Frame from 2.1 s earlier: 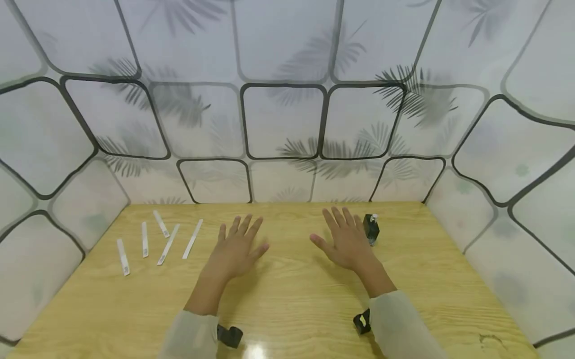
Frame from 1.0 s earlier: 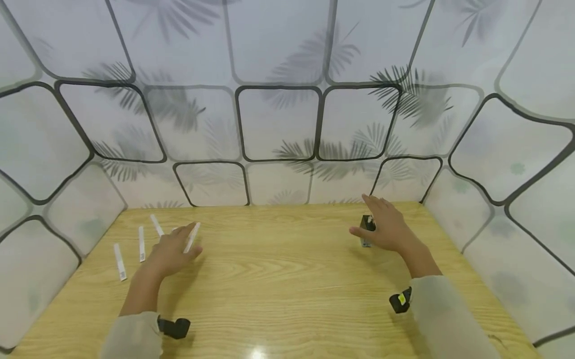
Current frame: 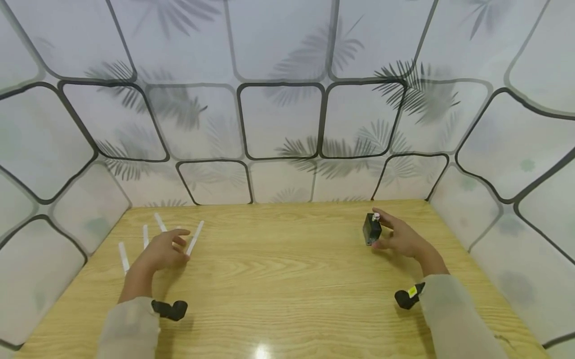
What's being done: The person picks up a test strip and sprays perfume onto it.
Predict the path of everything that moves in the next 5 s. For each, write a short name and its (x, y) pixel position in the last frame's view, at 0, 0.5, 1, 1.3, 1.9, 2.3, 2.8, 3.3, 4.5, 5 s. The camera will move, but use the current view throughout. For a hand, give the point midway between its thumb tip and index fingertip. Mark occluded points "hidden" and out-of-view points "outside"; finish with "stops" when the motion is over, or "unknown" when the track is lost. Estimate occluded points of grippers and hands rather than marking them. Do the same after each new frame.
dark perfume bottle: (372, 229) (371, 230) (370, 228) (367, 227) (364, 223) (355, 222) (340, 219) (326, 214) (315, 215) (313, 217)
white paper test strip: (195, 238) (199, 238) (198, 238) (199, 237) (201, 232) (212, 226) (239, 224) (261, 221) (282, 210) (286, 210)
left hand: (191, 245) (194, 244) (194, 246) (194, 248) (196, 242) (207, 234) (234, 232) (254, 232) (275, 224) (278, 224)
right hand: (371, 225) (371, 226) (371, 223) (368, 218) (360, 215) (349, 216) (333, 214) (319, 210) (308, 210) (306, 212)

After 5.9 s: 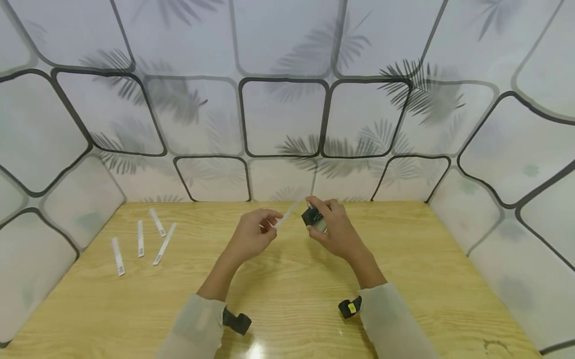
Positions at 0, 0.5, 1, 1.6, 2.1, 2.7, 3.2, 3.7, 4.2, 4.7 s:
white paper test strip: (288, 213) (289, 213) (288, 214) (288, 214) (288, 215) (285, 214) (278, 213) (269, 217) (263, 220) (262, 224)
left hand: (279, 223) (279, 223) (280, 224) (280, 225) (280, 225) (275, 224) (268, 224) (258, 227) (253, 229) (256, 232)

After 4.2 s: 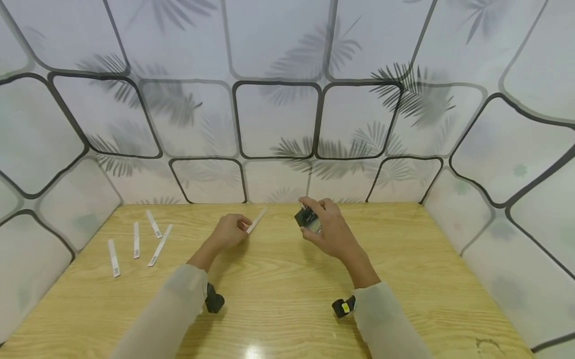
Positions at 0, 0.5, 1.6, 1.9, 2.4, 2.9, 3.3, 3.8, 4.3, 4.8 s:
white paper test strip: (114, 258) (114, 258) (114, 258) (114, 258) (114, 258) (117, 261) (119, 256) (123, 254) stops
left hand: (248, 230) (251, 233) (192, 226) (170, 228) (134, 240) (120, 251) stops

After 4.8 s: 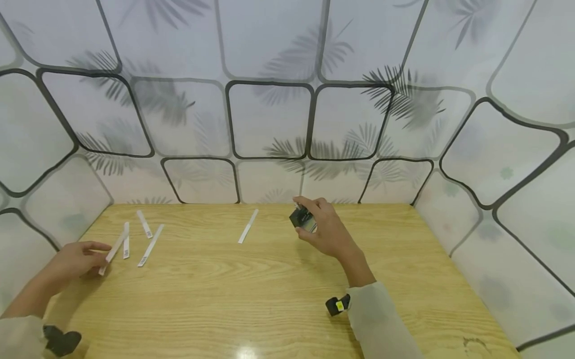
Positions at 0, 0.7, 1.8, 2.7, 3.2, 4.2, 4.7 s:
white paper test strip: (113, 252) (134, 237) (207, 228) (252, 233) (263, 227) stops
left hand: (109, 252) (133, 237) (208, 226) (253, 233) (265, 229) stops

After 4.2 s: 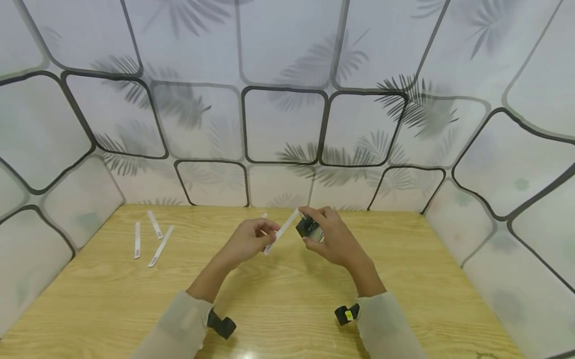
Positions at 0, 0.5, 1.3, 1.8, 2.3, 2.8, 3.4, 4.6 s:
white paper test strip: (281, 231) (281, 231) (281, 231) (281, 232) (280, 232) (280, 232) (259, 227) (248, 230)
left hand: (279, 233) (279, 232) (279, 234) (278, 234) (278, 234) (276, 235) (253, 230) (245, 230)

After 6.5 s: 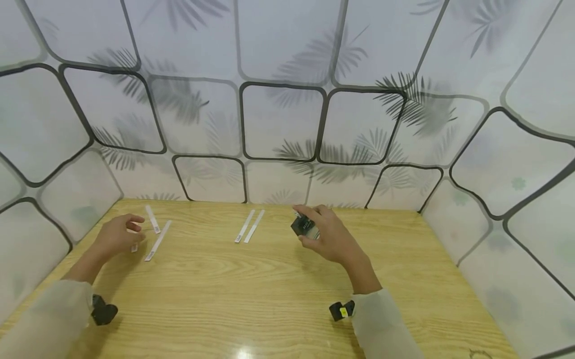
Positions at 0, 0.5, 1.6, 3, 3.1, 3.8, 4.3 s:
white paper test strip: (135, 244) (134, 232) (137, 231) (169, 217) (179, 210) (222, 205) (250, 213)
left hand: (146, 228) (136, 235) (132, 237) (170, 218) (177, 217) (220, 213) (248, 216)

